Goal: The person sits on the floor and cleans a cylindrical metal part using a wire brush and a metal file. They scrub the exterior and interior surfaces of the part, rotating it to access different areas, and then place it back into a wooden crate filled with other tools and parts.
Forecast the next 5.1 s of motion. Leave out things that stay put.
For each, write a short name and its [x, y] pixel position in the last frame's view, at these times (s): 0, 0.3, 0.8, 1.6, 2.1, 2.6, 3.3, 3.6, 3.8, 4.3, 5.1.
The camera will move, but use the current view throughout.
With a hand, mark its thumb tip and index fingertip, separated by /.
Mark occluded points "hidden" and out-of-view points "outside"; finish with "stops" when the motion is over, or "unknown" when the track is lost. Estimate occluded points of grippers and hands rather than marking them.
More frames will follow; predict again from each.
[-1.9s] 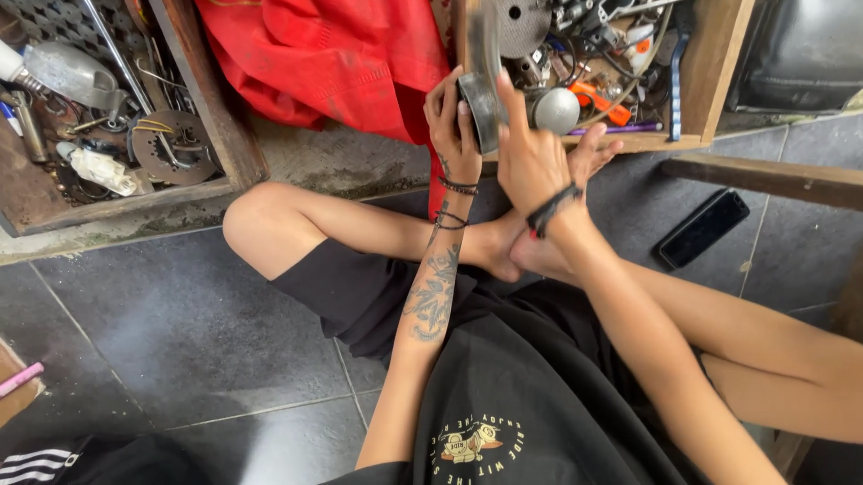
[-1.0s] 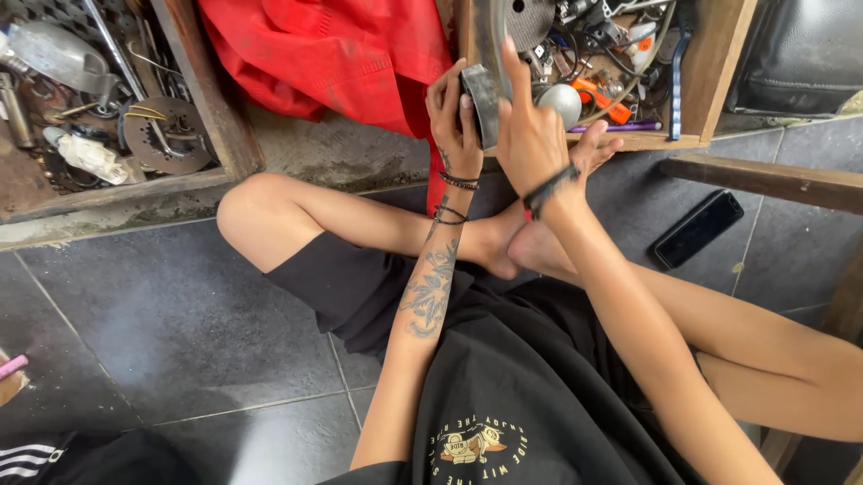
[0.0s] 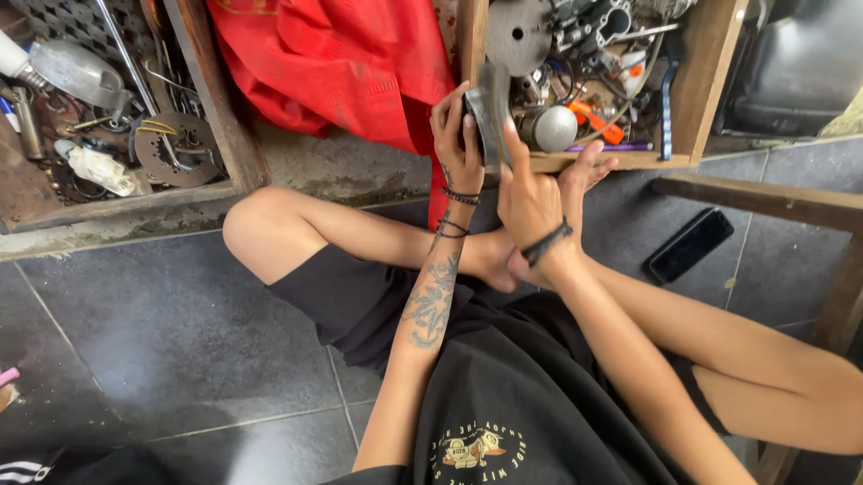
cylindrical metal part: [480, 124] [476, 144] [476, 126] [483, 138] [487, 130] [486, 130] [468, 127] [470, 124] [482, 131] [470, 133] [471, 127]
wire brush with red handle: [499, 124] [495, 146] [492, 127] [483, 103] [490, 75] [469, 61] [472, 93] [465, 66] [506, 134] [488, 113] [498, 142]
left hand: [513, 283]/[529, 257] [468, 136]/[464, 110] [513, 286]/[536, 250] [466, 128]/[444, 96] [468, 124]/[444, 93] [470, 124]/[447, 92] [471, 123]/[443, 91] [469, 123]/[436, 94] [468, 125]/[432, 95] [463, 126]/[429, 98] [458, 121]/[420, 91]
right hand: [510, 171]/[519, 123] [510, 191]/[517, 145] [513, 166]/[509, 120] [515, 145]/[499, 92] [520, 113]/[502, 61] [499, 91]/[480, 33] [510, 147]/[497, 92] [496, 122]/[488, 62] [525, 172]/[519, 129] [509, 166]/[507, 116] [515, 182]/[511, 137]

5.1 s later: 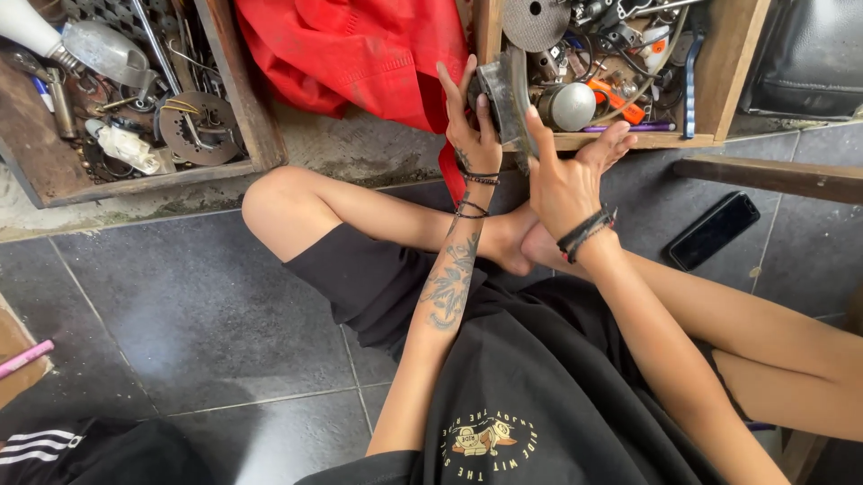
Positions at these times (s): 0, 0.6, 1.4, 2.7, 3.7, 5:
cylindrical metal part: [494, 102] [489, 110] [500, 100] [497, 139] [489, 129] [487, 123]
wire brush with red handle: [522, 119] [570, 175] [631, 177] [561, 110] [544, 130] [531, 87]
left hand: [480, 96]/[442, 64] [460, 105]/[436, 73] [528, 115]/[488, 66] [490, 145]/[478, 110] [494, 129]/[468, 90] [502, 119]/[483, 96]
right hand: [539, 160]/[536, 112] [576, 206]/[580, 157] [636, 192]/[655, 151] [538, 140]/[563, 96] [539, 154]/[547, 124] [530, 112]/[548, 64]

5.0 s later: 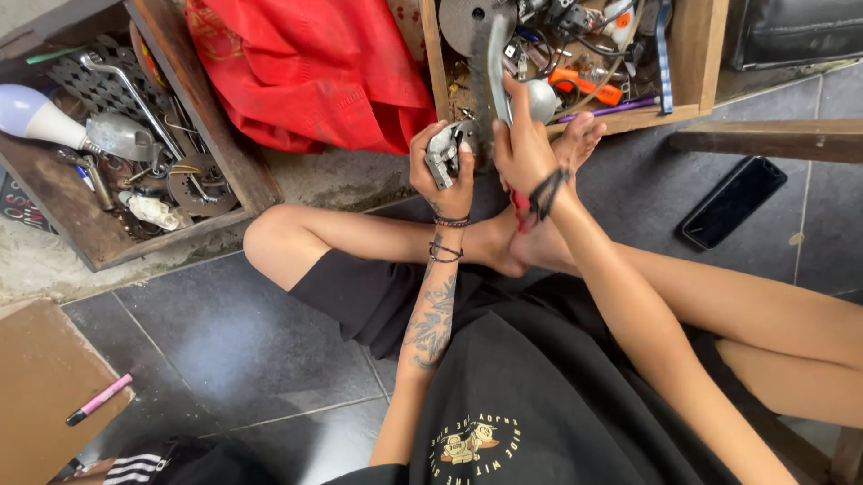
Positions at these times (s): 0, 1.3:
wire brush with red handle: [498, 101] [508, 85]
left hand: [465, 145]/[443, 126] [472, 170]/[440, 137]
right hand: [502, 125]/[510, 75] [487, 124]/[528, 51]

